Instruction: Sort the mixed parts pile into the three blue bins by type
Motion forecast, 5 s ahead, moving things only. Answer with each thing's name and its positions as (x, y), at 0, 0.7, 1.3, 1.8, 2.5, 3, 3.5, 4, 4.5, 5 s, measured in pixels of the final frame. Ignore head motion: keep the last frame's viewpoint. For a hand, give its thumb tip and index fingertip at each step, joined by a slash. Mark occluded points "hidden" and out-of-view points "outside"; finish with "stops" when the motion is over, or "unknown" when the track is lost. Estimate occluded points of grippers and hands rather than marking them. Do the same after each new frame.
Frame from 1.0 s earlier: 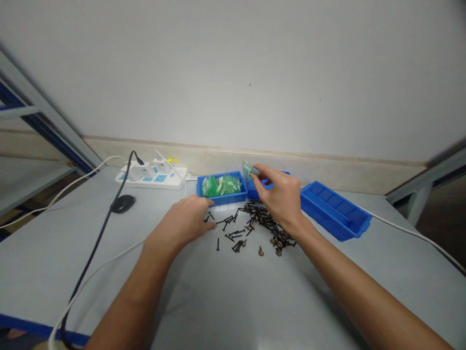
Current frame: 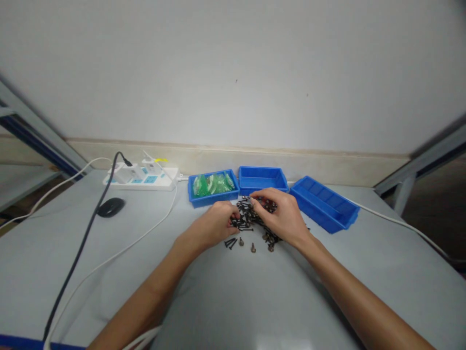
long black screw: hidden (251, 207) (270, 183) (272, 182) hidden hidden hidden hidden hidden hidden
long black screw: hidden hidden hidden hidden (259, 211) (267, 181) (267, 181) (267, 181) (267, 181) hidden
long black screw: hidden hidden hidden hidden hidden hidden (238, 205) (242, 202) (254, 212) hidden
left hand: (237, 231)/(240, 222) (251, 213)/(251, 207) (230, 207)/(237, 202) unknown
right hand: (254, 200)/(249, 198) (266, 216)/(260, 208) (272, 198)/(271, 188) (273, 202)/(271, 197) (263, 217)/(258, 211) (270, 197)/(268, 182) (270, 206)/(267, 200) (265, 212)/(261, 205) (258, 217)/(255, 210) (264, 197)/(268, 176)

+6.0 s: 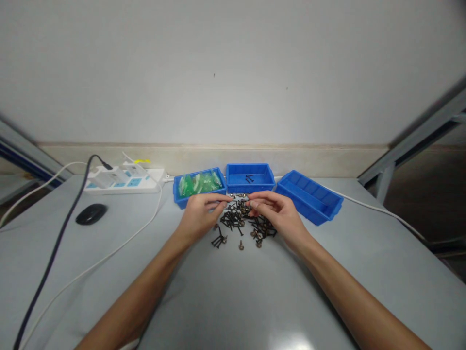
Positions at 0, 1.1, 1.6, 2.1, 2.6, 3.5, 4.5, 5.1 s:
long black screw: (229, 199) (239, 202) (239, 208) hidden hidden hidden hidden hidden
long black screw: hidden hidden hidden hidden (222, 209) (233, 203) hidden hidden
short silver screw: hidden hidden hidden hidden hidden hidden (259, 194) (290, 184)
left hand: (228, 203)/(234, 201) (238, 207)/(231, 193) (237, 212)/(234, 195) (215, 220)/(226, 213) (213, 219)/(228, 213) (232, 207)/(235, 199) (228, 207)/(239, 200) (220, 212)/(239, 204)
right hand: (250, 203)/(248, 198) (243, 207)/(241, 200) (243, 208)/(244, 205) (255, 187)/(254, 179) (257, 193)/(254, 188) (253, 195)/(250, 194) (260, 192)/(261, 190) (289, 187)/(286, 182)

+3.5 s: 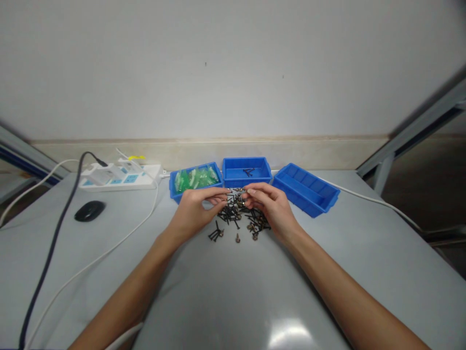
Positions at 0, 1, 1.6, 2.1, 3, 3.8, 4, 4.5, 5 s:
short silver screw: hidden (253, 189) (285, 177) hidden hidden hidden hidden hidden hidden
short silver screw: hidden hidden hidden hidden (275, 200) (275, 194) (283, 187) (291, 187) (285, 184)
left hand: (227, 202)/(230, 194) (224, 202)/(235, 195) (216, 207)/(235, 199) (224, 209)/(242, 202) (230, 209)/(245, 203) (230, 209)/(244, 202) (232, 209)/(245, 202) (226, 208)/(239, 200) (215, 208)/(231, 202)
right hand: (247, 190)/(245, 189) (254, 186)/(255, 184) (284, 180)/(282, 175) (276, 199)/(270, 200) (279, 202)/(273, 197) (278, 195)/(275, 194) (285, 187)/(282, 185) (293, 190)/(288, 186) (285, 189)/(280, 182)

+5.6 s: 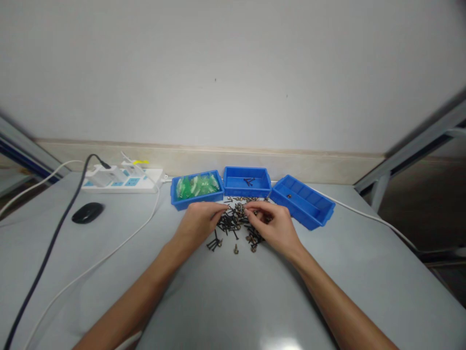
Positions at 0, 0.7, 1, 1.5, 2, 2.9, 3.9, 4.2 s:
long black screw: (227, 207) (245, 189) hidden hidden hidden hidden hidden hidden
left hand: (223, 210)/(230, 210) (219, 214)/(236, 203) (217, 214)/(230, 213) (222, 209)/(229, 208) (225, 208)/(232, 204) (223, 211)/(228, 207) (214, 214)/(234, 209) unknown
right hand: (247, 211)/(242, 208) (246, 197)/(249, 181) (250, 203)/(251, 189) (250, 205)/(250, 196) (246, 208)/(246, 201) (247, 209)/(246, 201) (249, 198)/(252, 183) (251, 202)/(251, 192)

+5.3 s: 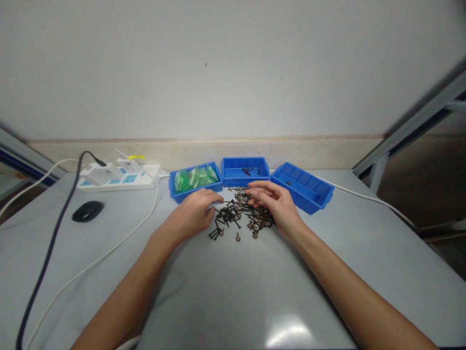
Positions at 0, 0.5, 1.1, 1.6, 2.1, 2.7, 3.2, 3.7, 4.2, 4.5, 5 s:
long black screw: (217, 205) (218, 200) (236, 200) (234, 185) (231, 171) stops
long black screw: hidden hidden hidden hidden hidden (228, 195) (240, 186) hidden hidden hidden hidden
left hand: (212, 208)/(224, 205) (213, 204)/(220, 204) (234, 204)/(232, 198) (215, 206)/(232, 201) (223, 206)/(234, 207) (228, 199)/(233, 190) (227, 206)/(234, 199) (225, 207)/(230, 209) (220, 208)/(229, 211) (222, 207)/(225, 212) (226, 204)/(226, 205)
right hand: (250, 191)/(248, 186) (250, 191)/(248, 187) (240, 204)/(239, 198) (250, 185)/(251, 170) (253, 187)/(250, 179) (245, 197)/(242, 190) (241, 191)/(242, 182) (249, 189)/(249, 181) (262, 184)/(260, 179) (260, 185)/(258, 180) (245, 200)/(242, 192)

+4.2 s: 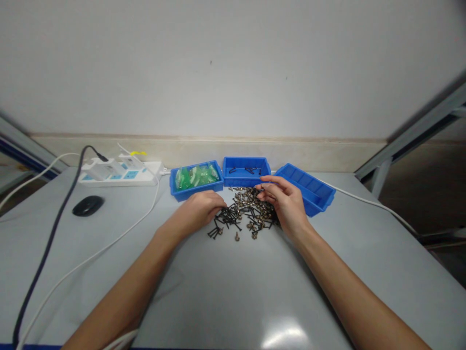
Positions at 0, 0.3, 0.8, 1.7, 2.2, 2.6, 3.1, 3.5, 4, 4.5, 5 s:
long black screw: hidden hidden hidden (226, 206) (230, 192) (236, 200) (243, 183) hidden hidden hidden hidden
long black screw: hidden hidden hidden hidden hidden hidden hidden hidden (223, 207) (232, 198) (244, 183)
left hand: (220, 207)/(229, 211) (222, 207)/(225, 212) (227, 204)/(227, 204) (225, 211)/(225, 213) (230, 197)/(228, 192) (233, 201)/(230, 195) (230, 205)/(236, 202) (224, 208)/(235, 211) (221, 206)/(226, 210) (232, 202)/(229, 193) (227, 208)/(231, 204)
right hand: (263, 184)/(261, 179) (262, 185)/(259, 180) (245, 200)/(243, 192) (247, 185)/(250, 168) (239, 202)/(238, 193) (240, 201)/(239, 198) (244, 188)/(245, 178) (247, 191)/(250, 175) (248, 193)/(249, 182) (242, 205)/(238, 195) (245, 189)/(245, 180)

